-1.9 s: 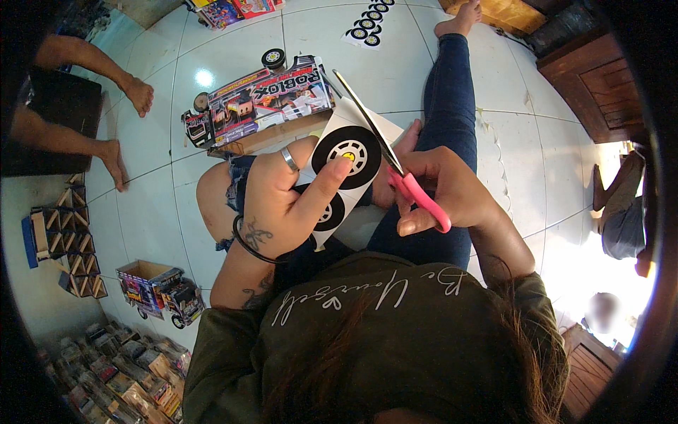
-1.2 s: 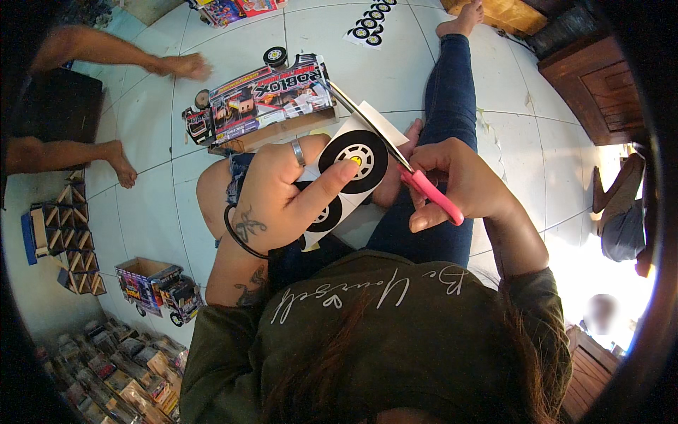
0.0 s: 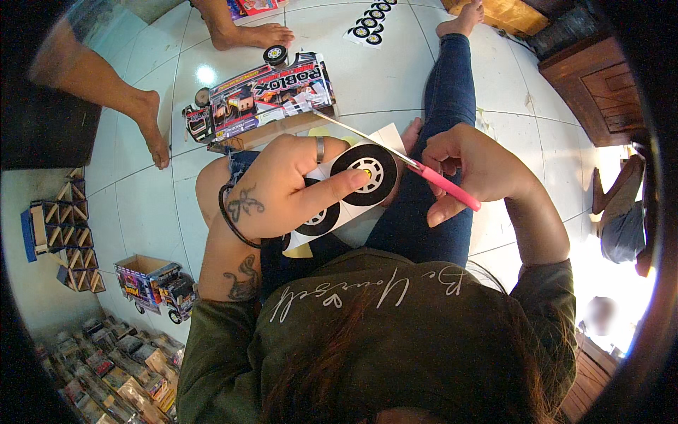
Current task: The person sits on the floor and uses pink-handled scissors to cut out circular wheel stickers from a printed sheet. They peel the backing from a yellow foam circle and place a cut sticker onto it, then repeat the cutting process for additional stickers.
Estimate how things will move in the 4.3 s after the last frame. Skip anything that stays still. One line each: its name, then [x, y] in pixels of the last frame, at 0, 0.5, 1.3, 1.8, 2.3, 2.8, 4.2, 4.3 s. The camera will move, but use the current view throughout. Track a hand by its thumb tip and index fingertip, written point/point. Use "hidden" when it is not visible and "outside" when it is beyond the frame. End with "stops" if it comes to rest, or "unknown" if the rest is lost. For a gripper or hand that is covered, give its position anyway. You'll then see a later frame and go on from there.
pink-handled scissors: [413, 165] [409, 144] [410, 138] [454, 160] [459, 94] [443, 131] [381, 177] [381, 177]
strip of large wheel stickers: [344, 191] [332, 132] [332, 132] [340, 131] [340, 111] [293, 121] [293, 159] [293, 159]
left hand: [370, 181]/[363, 169] [349, 125]/[322, 104] [371, 153]/[347, 154] [346, 102]/[345, 106] [382, 158]/[368, 150] [329, 123]/[324, 114] [336, 160]/[336, 155] [336, 161]/[335, 155]
right hand: [425, 226]/[428, 198] [408, 190]/[418, 183] [403, 173]/[410, 171] [457, 203]/[453, 175] [412, 130]/[417, 102] [403, 168]/[410, 147] [372, 226]/[385, 211] [372, 226]/[386, 212]

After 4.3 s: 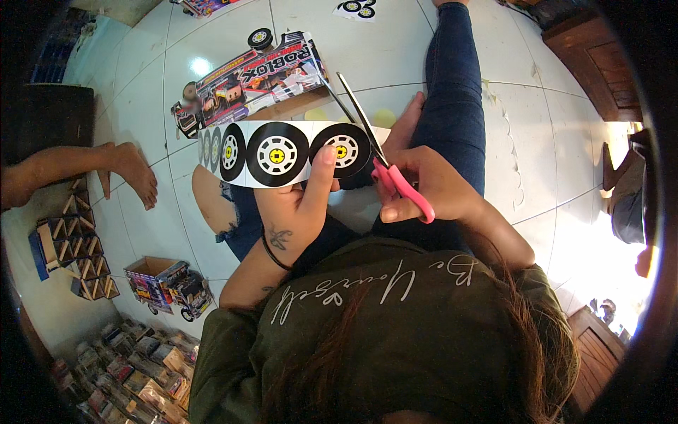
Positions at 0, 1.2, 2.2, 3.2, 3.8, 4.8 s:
pink-handled scissors: [382, 163] [389, 167] [392, 171] [396, 174] [369, 169] [372, 176]
strip of large wheel stickers: [278, 155] [281, 150] [292, 145] [309, 138] [324, 105] [336, 109]
left hand: [328, 151]/[328, 143] [333, 158]/[332, 157] [340, 168]/[335, 162] [354, 181]/[350, 159] [332, 145]/[338, 159] [336, 154]/[335, 177]
right hand: [375, 220]/[390, 200] [389, 228]/[406, 200] [396, 228]/[410, 198] [403, 229]/[412, 201] [358, 220]/[376, 198] [360, 236]/[375, 209]

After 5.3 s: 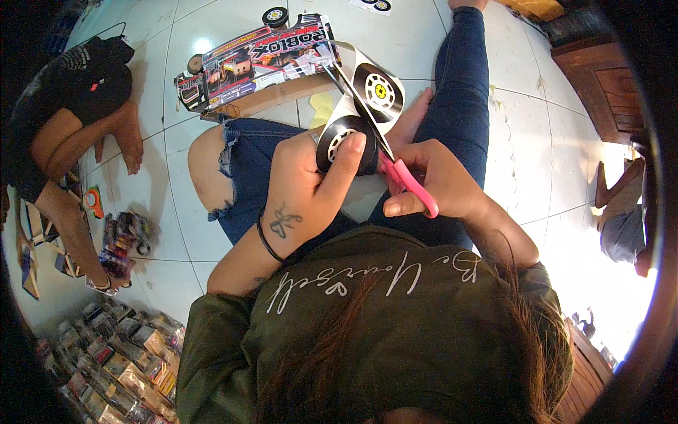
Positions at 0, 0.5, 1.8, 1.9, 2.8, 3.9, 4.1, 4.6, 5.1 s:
strip of large wheel stickers: [374, 93] [384, 102] [391, 121] [398, 124] [400, 118] [393, 125] [389, 125] hidden hidden
cut-out round wheel sticker: hidden hidden [339, 137] [339, 140] [334, 138] [338, 152] [337, 155] [342, 159] [343, 163]
left hand: [360, 139]/[348, 162] [366, 145]/[349, 165] [349, 123]/[349, 138] [350, 127]/[348, 140] [349, 126]/[348, 135] [357, 142]/[355, 151] [357, 147]/[357, 154] [363, 152]/[357, 166] [366, 157]/[363, 159]
right hand: [381, 219]/[390, 184] [389, 217]/[399, 183] [383, 212]/[395, 182] [384, 216]/[394, 183] [372, 209]/[386, 186] [385, 222]/[403, 192] [391, 222]/[408, 192] [392, 219]/[418, 189] [401, 219]/[422, 190]

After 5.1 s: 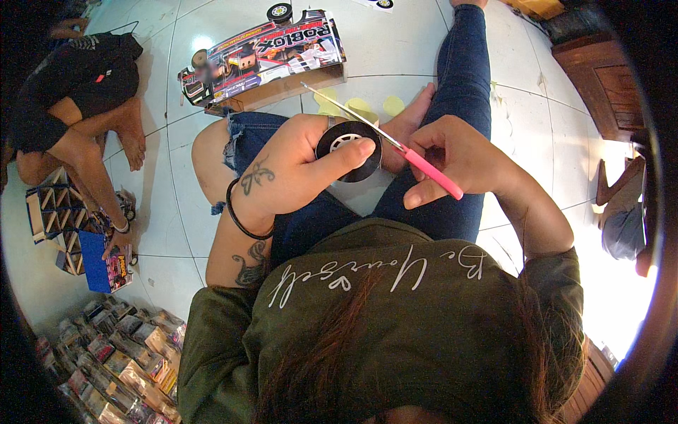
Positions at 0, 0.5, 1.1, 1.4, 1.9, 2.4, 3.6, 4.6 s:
pink-handled scissors: [402, 147] [406, 142] [385, 85] [390, 99] stops
cut-out round wheel sticker: [350, 151] [350, 145] [323, 125] [328, 100] [317, 100] [318, 107] [329, 115] [317, 112]
left hand: [374, 144]/[369, 148] [370, 142]/[364, 145] [315, 108]/[337, 108] [327, 100]/[324, 98] [311, 111]/[318, 104] [310, 118]/[307, 106] [316, 125]/[318, 113] [317, 116]/[309, 112]
right hand: [407, 208]/[427, 179] [409, 191]/[438, 168] [399, 97]/[409, 85] [365, 82]/[366, 77] [329, 106]/[329, 90] [337, 109]/[339, 95] [350, 116]/[349, 101] [341, 114]/[336, 102]

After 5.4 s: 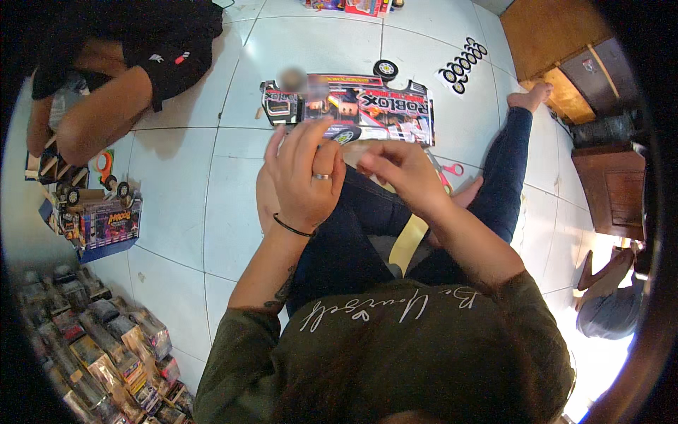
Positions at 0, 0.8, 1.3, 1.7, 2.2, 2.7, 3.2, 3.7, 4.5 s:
cut-out round wheel sticker: [341, 135] [299, 79] [296, 81] [297, 81] [298, 81] [297, 81] [297, 82] [290, 78] outside
Roblox toy truck: [350, 109] [350, 109] [350, 109] [350, 109] [350, 109] [350, 109] [350, 109] [340, 115] [209, 223]
left hand: [334, 149]/[332, 149] [255, 73]/[261, 78] [279, 75]/[284, 82] [281, 79]/[285, 83] [292, 82]/[287, 87] [292, 82]/[288, 86] [294, 81]/[290, 90] [256, 97]/[244, 93] [176, 217]/[198, 211]
right hand: [360, 169]/[362, 166] [308, 75]/[316, 72] [306, 78]/[315, 76] [308, 78]/[318, 74] [307, 79]/[318, 74] [303, 84]/[309, 87] [304, 85]/[313, 88] [324, 79]/[344, 83] [332, 76]/[306, 57]

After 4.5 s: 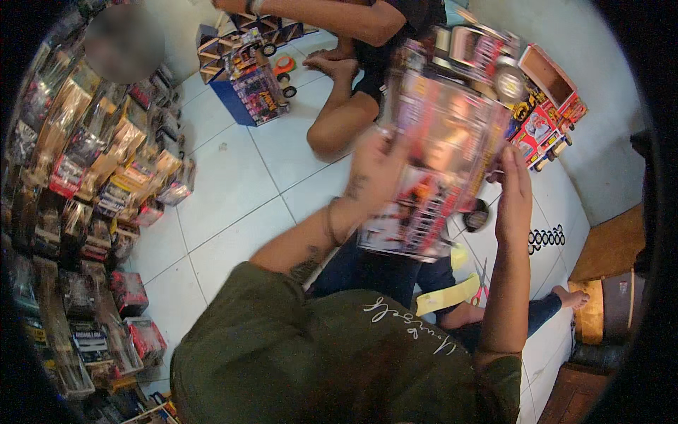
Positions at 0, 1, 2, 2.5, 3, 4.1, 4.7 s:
pink-handled scissors: [482, 284] [482, 284] [530, 285] [553, 295] [564, 268] [528, 281] [537, 287]
strip of large wheel stickers: [449, 296] [449, 296] [485, 272] [512, 254] [499, 261] [492, 242] [486, 277]
cut-out round wheel sticker: [511, 85] [275, 184] stops
Roblox toy truck: [443, 148] [235, 190] [354, 206] stops
left hand: [407, 133]/[404, 146] [230, 183]/[223, 175] [467, 263]/[479, 260] [487, 243]/[507, 202] [485, 267]/[477, 263] [475, 278]/[467, 279] [489, 287]/[481, 282]
right hand: [510, 155]/[499, 143] [491, 263]/[498, 260] [519, 286]/[506, 280] [525, 290]/[533, 280] [541, 264]/[544, 262] [495, 274]/[510, 269] [504, 285]/[520, 277]

